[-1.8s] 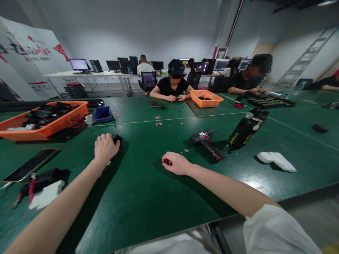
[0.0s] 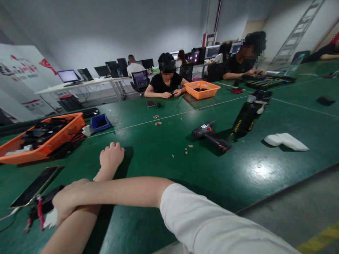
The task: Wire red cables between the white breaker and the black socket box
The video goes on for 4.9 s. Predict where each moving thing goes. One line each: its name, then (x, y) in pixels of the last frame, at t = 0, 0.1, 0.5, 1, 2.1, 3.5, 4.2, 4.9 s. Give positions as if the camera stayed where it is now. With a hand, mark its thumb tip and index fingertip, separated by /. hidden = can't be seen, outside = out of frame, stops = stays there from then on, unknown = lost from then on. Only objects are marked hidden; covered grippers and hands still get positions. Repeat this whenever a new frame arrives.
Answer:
white circuit breaker: hidden hidden (143, 170) (178, 165) (176, 164) (177, 164) (175, 165) (178, 163)
white breaker with red cables attached: (95, 179) (95, 179) (95, 179) (95, 179) hidden (107, 175) (106, 181) (106, 176)
black socket box: hidden hidden hidden hidden (98, 166) (105, 163) stops
left hand: (121, 148)/(119, 148) (121, 148)/(119, 149) (122, 149)/(120, 149) (124, 148)/(120, 149) (121, 149)/(117, 151) (113, 168)/(113, 168) (105, 189)/(112, 171) unknown

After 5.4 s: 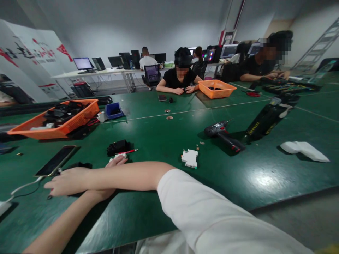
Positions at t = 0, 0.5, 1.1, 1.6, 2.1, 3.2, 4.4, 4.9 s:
black socket box: (77, 167) (77, 167) (77, 167) (77, 167) (77, 167) hidden (170, 151) (164, 150)
short red cable: (90, 185) (118, 185) (170, 180) (171, 179) (171, 179) (174, 173) stops
short red cable: (53, 191) (53, 191) (53, 191) (53, 191) (53, 191) (53, 191) (53, 191) (86, 168)
white breaker with red cables attached: (119, 157) hidden hidden hidden hidden (112, 163) stops

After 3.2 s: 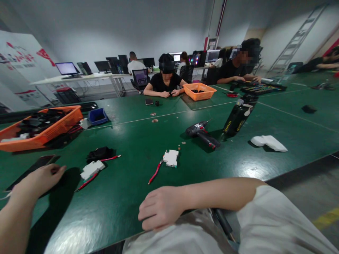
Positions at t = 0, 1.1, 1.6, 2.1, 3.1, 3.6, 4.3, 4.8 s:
short red cable: (24, 204) (24, 204) (64, 176) (92, 156) (152, 168) stops
white breaker with red cables attached: (93, 169) (93, 169) (93, 169) (93, 169) (93, 169) (88, 168) (56, 187) (65, 182)
black socket box: (100, 154) (100, 154) (100, 154) (100, 154) (100, 154) (102, 150) (95, 155) (88, 161)
left hand: (67, 167)/(61, 171) (154, 145)/(157, 143) unknown
right hand: (151, 230)/(148, 222) (149, 221)/(149, 217) (148, 218)/(148, 216) (148, 218)/(147, 215) (151, 218)/(147, 214) (151, 213)/(151, 213) (149, 213)/(148, 213) (149, 212)/(147, 211)

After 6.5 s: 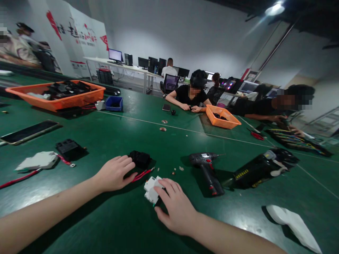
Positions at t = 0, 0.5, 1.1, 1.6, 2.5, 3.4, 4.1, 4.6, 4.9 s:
white circuit breaker: (154, 190) (141, 212) (142, 213) (142, 212) (143, 212) (143, 212) (146, 217) (156, 192) (159, 190)
black socket box: (139, 159) (155, 157) (169, 160) stops
short red cable: (142, 176) (142, 176) (142, 176) (146, 182) (167, 174) (165, 170) stops
short red cable: (139, 175) (136, 178) (137, 177) (142, 181) (143, 171) (143, 170) (143, 169) (144, 171) (141, 169)
left hand: (136, 172)/(133, 170) (150, 160)/(153, 153) (134, 176)/(129, 177) (138, 188)/(136, 185) (135, 172)/(134, 172) (136, 171)/(134, 172) (136, 171)/(135, 172) (137, 170)/(136, 170) (138, 169)/(140, 167)
right hand: (158, 210)/(154, 189) (154, 224)/(143, 213) (156, 220)/(147, 203) (157, 217)/(147, 201) (162, 202)/(161, 191) (158, 218)/(152, 210) (151, 229)/(150, 203) (161, 202)/(162, 187) (164, 196)/(160, 185)

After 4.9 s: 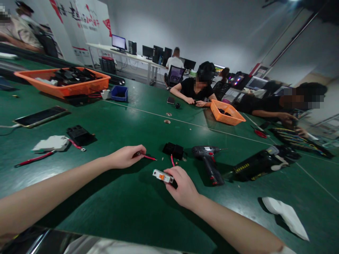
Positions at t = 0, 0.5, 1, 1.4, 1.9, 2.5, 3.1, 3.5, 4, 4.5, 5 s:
white circuit breaker: (163, 176) (170, 167) (170, 167) (168, 168) (168, 169) stops
short red cable: (147, 157) (150, 156) (151, 160) (150, 161) (150, 162) (150, 161) (149, 162) (150, 162) (150, 164) stops
left hand: (144, 156)/(145, 155) (145, 153)/(148, 155) (146, 156)/(150, 159) (143, 159)/(149, 159) (142, 161)/(149, 161) (141, 159)/(148, 160) (142, 160)/(149, 161) (144, 160)/(148, 161) (145, 163)/(150, 163) stops
right hand: (168, 182)/(164, 172) (173, 171)/(172, 165) (173, 172)/(173, 165) (171, 173)/(172, 166) (171, 173)/(171, 166) (171, 173)/(170, 167) stops

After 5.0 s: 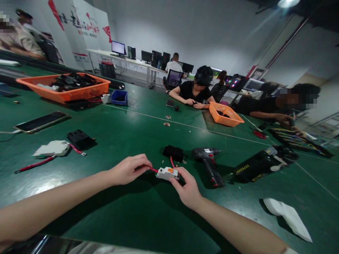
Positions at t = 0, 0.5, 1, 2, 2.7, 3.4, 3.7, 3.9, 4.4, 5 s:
white circuit breaker: (167, 174) (166, 176) (165, 176) (164, 177) (161, 178) (161, 179) (161, 179) (162, 179) (161, 180) (163, 177)
short red cable: (151, 169) (147, 173) (148, 173) (150, 175) (145, 175) (145, 176) (145, 176) (145, 176) (144, 177) (147, 176)
black and red cordless drill: (207, 162) (207, 162) (207, 162) (207, 162) (207, 162) (207, 159) (206, 159) (208, 158) (210, 162) (228, 202)
left hand: (147, 168)/(152, 168) (146, 174)/(150, 167) (147, 176)/(147, 175) (148, 175)/(148, 177) (151, 182)/(154, 177) (150, 181)/(152, 178) (150, 181)/(152, 178) (149, 181)/(152, 178) (149, 181)/(152, 178) (152, 180)/(154, 177)
right hand: (171, 178)/(170, 172) (169, 180)/(167, 175) (169, 181)/(168, 175) (167, 182)/(165, 176) (165, 184)/(163, 178) (204, 157)/(214, 159) (201, 164)/(210, 162) (205, 166)/(213, 163) (208, 166)/(211, 165) (218, 205)/(204, 205)

